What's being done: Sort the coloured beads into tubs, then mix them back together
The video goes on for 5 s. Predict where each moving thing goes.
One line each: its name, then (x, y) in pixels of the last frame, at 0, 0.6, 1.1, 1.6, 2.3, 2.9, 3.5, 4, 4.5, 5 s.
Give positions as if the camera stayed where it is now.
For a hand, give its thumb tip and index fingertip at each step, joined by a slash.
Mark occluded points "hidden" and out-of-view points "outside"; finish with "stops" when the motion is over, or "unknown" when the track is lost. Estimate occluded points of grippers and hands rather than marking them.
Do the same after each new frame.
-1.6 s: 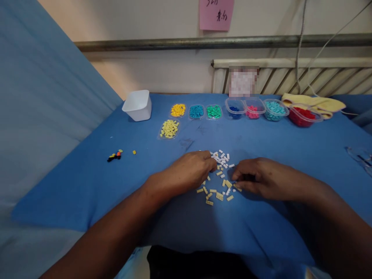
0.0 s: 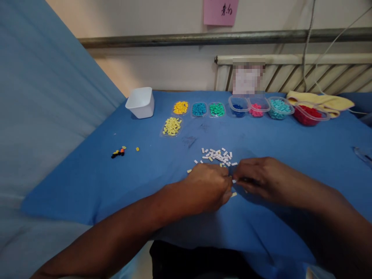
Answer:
left hand: (231, 193)/(224, 190) (211, 158)/(212, 162) (211, 163)/(210, 166) (215, 182)/(216, 183) (203, 167)/(209, 171) (207, 154)/(210, 156) (192, 154)/(195, 155) (193, 155)/(196, 159) (196, 167)/(201, 163) (206, 163)/(206, 162)
right hand: (239, 183)/(238, 188) (227, 167)/(222, 168) (228, 170)/(225, 174) (230, 185)/(232, 189) (232, 175)/(226, 178) (231, 153)/(228, 153) (223, 153)/(216, 156) (223, 155)/(220, 158) (223, 158)/(222, 160) (223, 154)/(220, 156)

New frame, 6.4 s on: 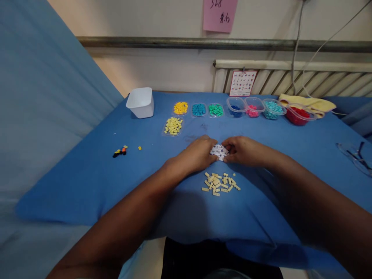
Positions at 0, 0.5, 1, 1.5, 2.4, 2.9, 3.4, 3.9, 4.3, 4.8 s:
pile of white beads: (219, 152) (208, 144) (207, 139) (207, 142) (212, 144) (206, 142) (200, 143) stops
pile of long cream beads: (219, 183) (219, 183) (219, 183) (219, 182) (220, 173) (220, 173) (223, 174) (221, 177) stops
left hand: (215, 158)/(217, 152) (200, 149)/(203, 137) (205, 144)/(206, 141) (212, 194)/(214, 177) (223, 152)/(219, 144) (210, 144)/(212, 141) (218, 181)/(215, 186) (212, 183)/(217, 175) (148, 150)/(142, 146) (144, 145)/(143, 146)
right hand: (224, 160)/(220, 153) (224, 147)/(219, 139) (210, 144)/(205, 136) (237, 191)/(226, 177) (234, 145)/(231, 146) (235, 146)/(232, 148) (235, 146)/(232, 147) (229, 187)/(220, 176) (240, 148)/(236, 147) (243, 143)/(242, 144)

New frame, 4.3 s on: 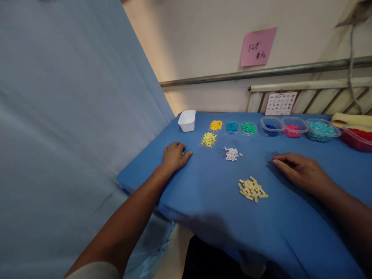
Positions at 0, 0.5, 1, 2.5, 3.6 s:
pile of long cream beads: (252, 189) (252, 189) (252, 189) (257, 193) (246, 181)
left hand: (190, 152)/(185, 149) (188, 147)/(187, 148) (226, 166)/(225, 159) (265, 211)/(267, 201) (249, 162)/(244, 147)
right hand: (274, 161)/(271, 161) (279, 157)/(279, 159) (276, 155)/(277, 153) (281, 155)/(281, 157) (279, 157)/(275, 160)

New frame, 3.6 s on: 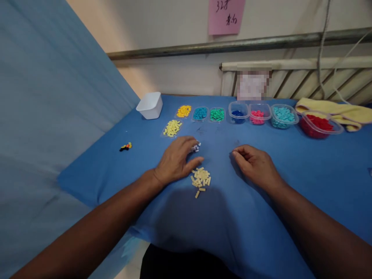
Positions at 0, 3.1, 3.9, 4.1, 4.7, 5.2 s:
right hand: (235, 154)/(232, 156) (262, 151)/(260, 151) (254, 153)/(254, 153) stops

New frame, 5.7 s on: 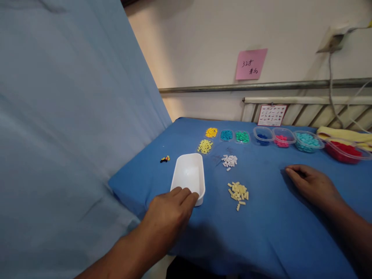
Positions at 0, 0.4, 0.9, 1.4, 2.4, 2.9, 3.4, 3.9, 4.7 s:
white plastic tub: (188, 177) (199, 171) (203, 174) (208, 179) (211, 175) (213, 176) (216, 181) (216, 181) (209, 174)
pile of white beads: (229, 161) (229, 161) (229, 161) hidden hidden (241, 167) (227, 171) (203, 178) (203, 178)
left hand: (188, 203)/(194, 207) (202, 199)/(206, 195) (185, 134)/(192, 138) (203, 144)/(208, 150) (200, 158)/(208, 150) (202, 158)/(210, 150) (205, 159)/(212, 153) (203, 160)/(212, 153) (200, 158)/(207, 150)
right hand: (287, 170)/(285, 171) (286, 170)/(286, 169) (223, 171)/(223, 154) (224, 159)/(228, 160) (229, 162)/(232, 163) (238, 151)/(240, 154) (203, 158)/(206, 161) (197, 175)/(202, 174) (237, 169)/(232, 164)

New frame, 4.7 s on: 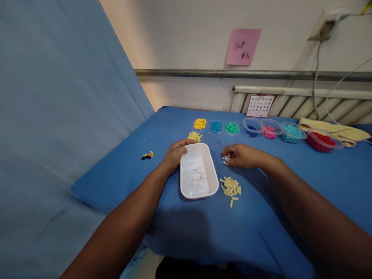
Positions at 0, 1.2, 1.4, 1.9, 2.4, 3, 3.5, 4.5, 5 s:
white plastic tub: (198, 170) (200, 173) (201, 174) (200, 171) (201, 172) (202, 172) (198, 168) (203, 174) (204, 175)
pile of long cream beads: (231, 188) (231, 188) (231, 188) (231, 188) (231, 188) (231, 188) (231, 188) (237, 185) (240, 185)
right hand: (228, 164)/(222, 158) (219, 155)/(216, 154) (204, 168)/(194, 168) (229, 163)/(222, 164) (225, 160)/(219, 161) (218, 154)/(213, 152) (223, 191)/(218, 172) (226, 181)/(229, 184) (231, 163)/(237, 170)

